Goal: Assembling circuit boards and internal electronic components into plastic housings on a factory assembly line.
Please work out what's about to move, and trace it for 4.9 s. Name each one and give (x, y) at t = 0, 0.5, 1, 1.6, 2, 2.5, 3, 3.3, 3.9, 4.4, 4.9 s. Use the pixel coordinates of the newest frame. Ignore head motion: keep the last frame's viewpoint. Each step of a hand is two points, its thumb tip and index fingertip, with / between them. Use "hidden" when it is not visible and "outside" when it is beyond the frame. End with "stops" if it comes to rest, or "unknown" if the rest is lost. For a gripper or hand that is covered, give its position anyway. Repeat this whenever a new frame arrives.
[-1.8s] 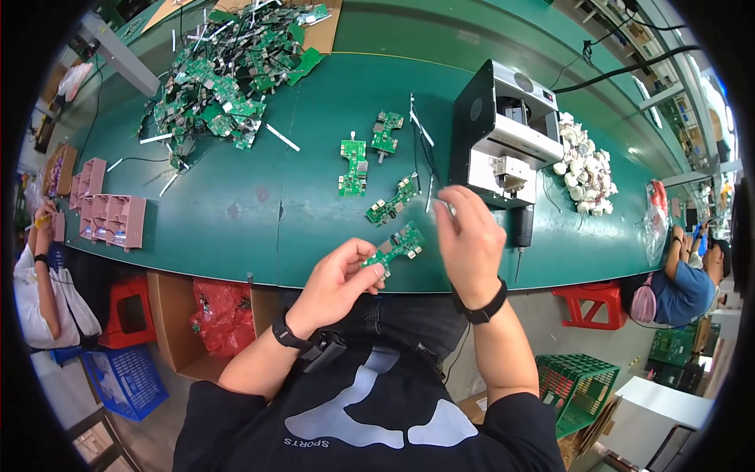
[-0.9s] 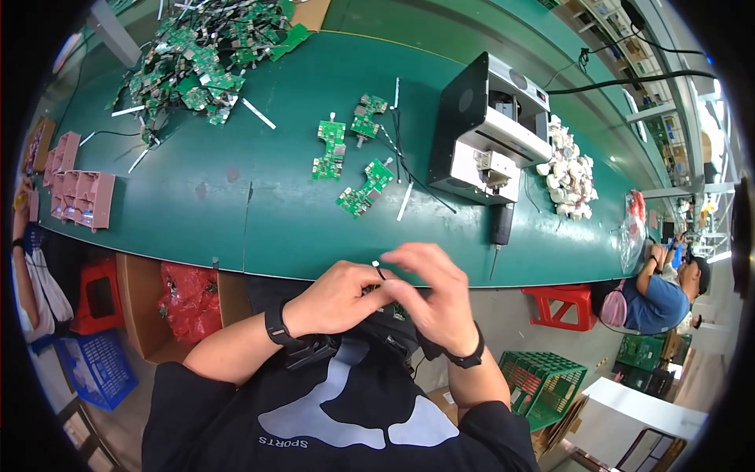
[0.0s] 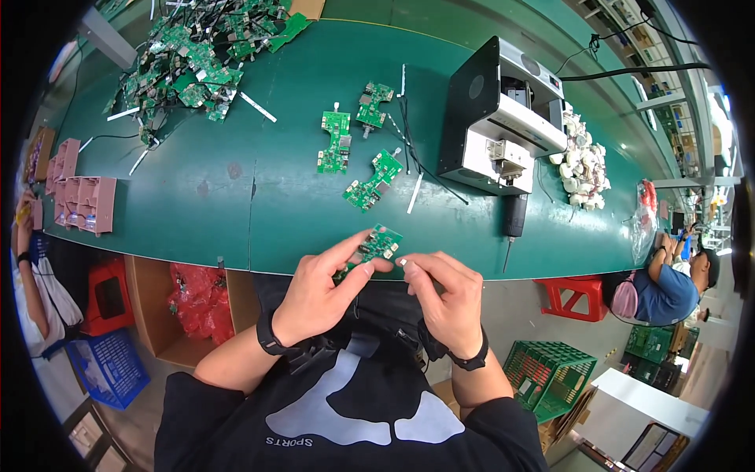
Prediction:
green circuit board: (370, 250) (379, 267) (379, 269) (331, 173) (301, 111) stops
green circuit board: (373, 181) (373, 181) (373, 181) (373, 181) (362, 179) (336, 200) (336, 241) (365, 257) (367, 260) (379, 267) (385, 277)
black wire with white strip: (405, 264) (406, 268) (391, 266) (361, 141) (338, 50) stops
black wire with white strip: (425, 171) (425, 171) (425, 171) (425, 171) (422, 174) (413, 192) (421, 252) (395, 251) (390, 259) (391, 266) (394, 274)
left hand: (368, 267)/(375, 235) (376, 282)/(392, 242) (361, 288)/(389, 253) (274, 143)/(241, 99) (359, 210)/(345, 184) (322, 208)/(320, 198) (335, 227)/(343, 221) (370, 254)/(381, 242) (376, 265)/(386, 241) (375, 278)/(390, 248) (378, 283)/(396, 255)
right hand: (411, 266)/(405, 260) (411, 267)/(411, 266) (397, 267)/(398, 268) (441, 216)/(454, 199) (439, 209)/(446, 204) (432, 229)/(429, 224) (419, 249)/(415, 238) (405, 254)/(402, 249) (395, 264)/(396, 262) (395, 274)/(394, 274) (396, 280)/(395, 277)

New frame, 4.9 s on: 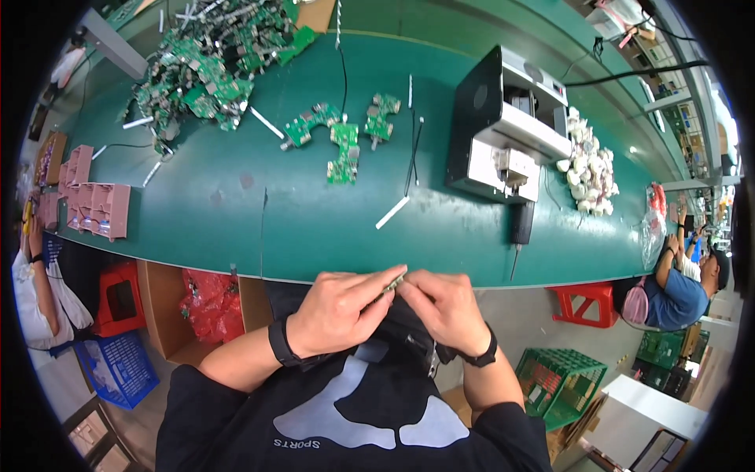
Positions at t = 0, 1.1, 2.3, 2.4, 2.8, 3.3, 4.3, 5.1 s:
green circuit board: (343, 152) (343, 152) (303, 224) (321, 241) (367, 238) (353, 249) (370, 263) (376, 269)
black wire with white strip: (409, 181) (391, 203) (423, 207) (413, 224) (404, 253) (382, 258) (409, 265) (403, 265)
left hand: (386, 289)/(404, 263) (285, 125)/(280, 96) (291, 198)/(300, 193) (311, 215)/(321, 211) (374, 242)/(379, 232) (373, 255)/(364, 234) (374, 272)/(383, 241) (378, 283)/(385, 246)
right hand: (404, 286)/(403, 284) (393, 190)/(402, 175) (417, 226)/(406, 220) (409, 236)/(400, 222) (411, 258)/(405, 248) (386, 267)/(382, 262) (401, 258)/(403, 257) (399, 261)/(399, 262)

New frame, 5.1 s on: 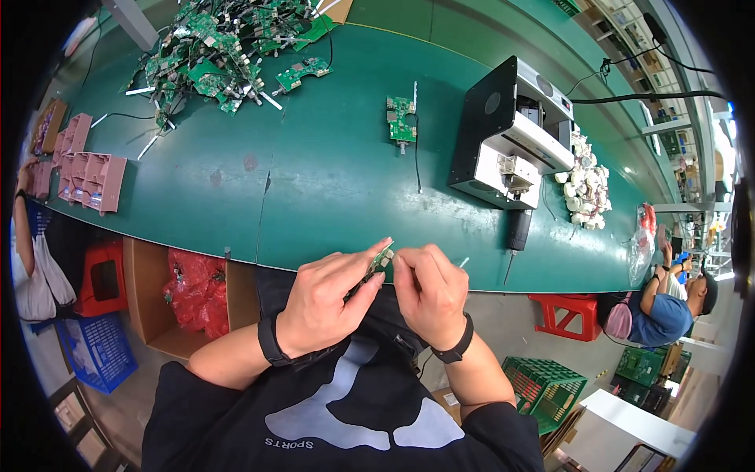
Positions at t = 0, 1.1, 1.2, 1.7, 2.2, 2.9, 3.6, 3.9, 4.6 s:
green circuit board: (401, 120) (403, 120) (401, 115) (347, 183) (383, 232) (388, 238) (391, 259) (389, 262) hidden
black wire with white strip: (416, 135) (417, 142) (419, 146) (428, 201) (409, 236) (422, 236) (417, 242) (414, 251) hidden
left hand: (378, 278)/(388, 240) (405, 144)/(397, 115) (401, 142)/(396, 119) (338, 193)/(338, 174) (372, 245)/(381, 217) (384, 265)/(403, 230) (376, 275)/(406, 231) (376, 278)/(407, 237) (220, 27)/(180, 7)
right hand: (400, 257)/(401, 257) (423, 187)/(433, 184) (426, 195)/(435, 195) (428, 254)/(422, 237) (413, 243)/(409, 234) (424, 243)/(420, 241) (421, 247)/(418, 248) (418, 253)/(414, 256) (467, 256)/(481, 240)

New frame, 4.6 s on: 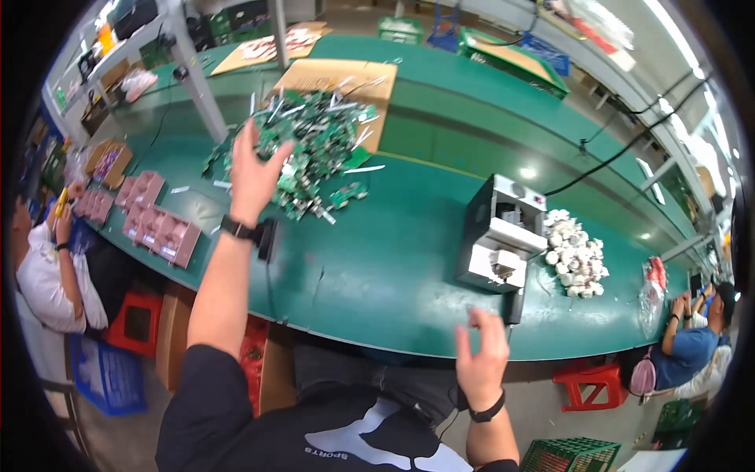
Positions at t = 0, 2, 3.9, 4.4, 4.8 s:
left hand: (298, 152)/(266, 124) (288, 190)/(291, 151) (332, 200)/(337, 168) (307, 216)/(299, 194) (298, 225)/(296, 185)
right hand: (471, 328)/(479, 315) (436, 336)/(439, 336) (443, 336)/(444, 337) (458, 335)/(456, 335) (460, 336)/(460, 335)

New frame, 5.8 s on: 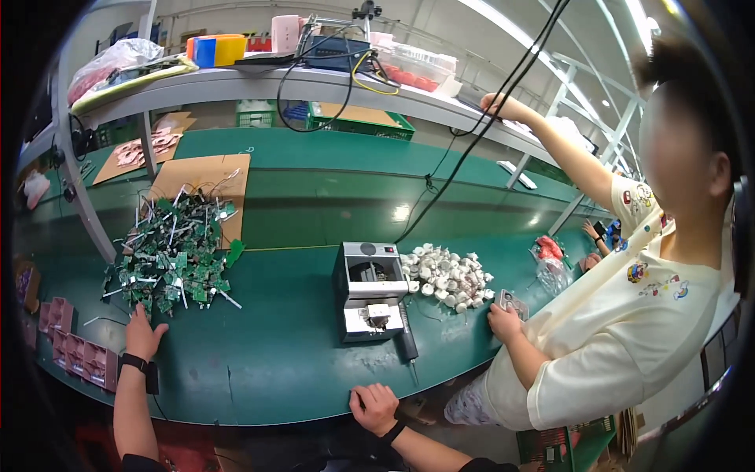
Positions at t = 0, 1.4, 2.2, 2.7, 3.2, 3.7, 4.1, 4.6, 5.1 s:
pink plastic housing with battery: (80, 358) (106, 371) (275, 373) (276, 375) (269, 376) (275, 379) stops
pink plastic housing with battery: (103, 367) (137, 373) (322, 360) (326, 363) (321, 368) stops
green circuit board with wire: hidden hidden hidden hidden hidden (209, 279) (191, 261) (250, 321) (369, 409)
left hand: (158, 327)/(141, 306) (117, 380)/(107, 366) (286, 376)/(273, 351) (277, 410)/(254, 353) (267, 407)/(246, 347) (197, 296)/(201, 270) (179, 274)/(179, 253) (240, 342)/(229, 321) (270, 401)/(247, 339)
right hand: (355, 391)/(356, 391) (354, 392)/(355, 392) (380, 363)/(381, 352) (353, 370)/(354, 358) (353, 377)/(353, 366) (349, 392)/(348, 380) (344, 390)/(343, 379) (252, 319)/(256, 324) (367, 408)/(362, 391)

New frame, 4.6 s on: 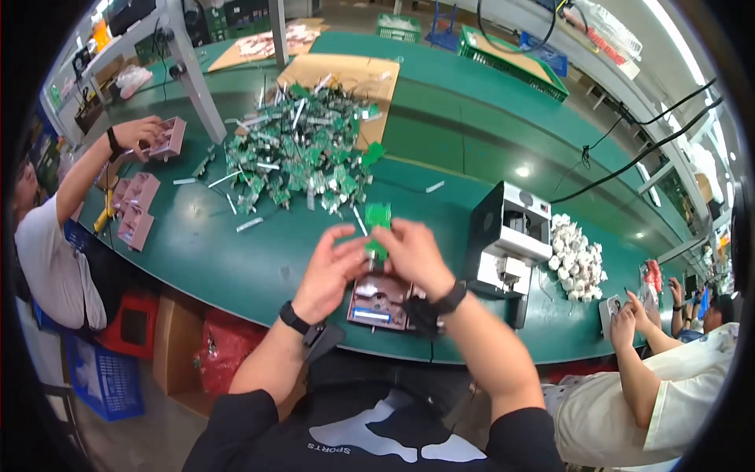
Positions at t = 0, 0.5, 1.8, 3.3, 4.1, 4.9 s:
pink plastic housing with battery: (377, 302) (383, 293) (393, 302) (367, 277) (384, 278) (402, 276)
green circuit board with wire: (377, 229) (478, 370) (452, 385) (368, 328) (384, 326) (384, 326)
left hand: (357, 249)/(349, 222) (362, 319)/(365, 247) (367, 322)/(376, 258) (349, 306)/(365, 286) (364, 304)/(379, 282) (392, 225)/(406, 212)
right hand: (381, 227)/(381, 234) (477, 369)/(475, 347) (444, 390)/(445, 363) (371, 341)/(379, 333) (390, 363)/(397, 355) (447, 349)/(463, 333)

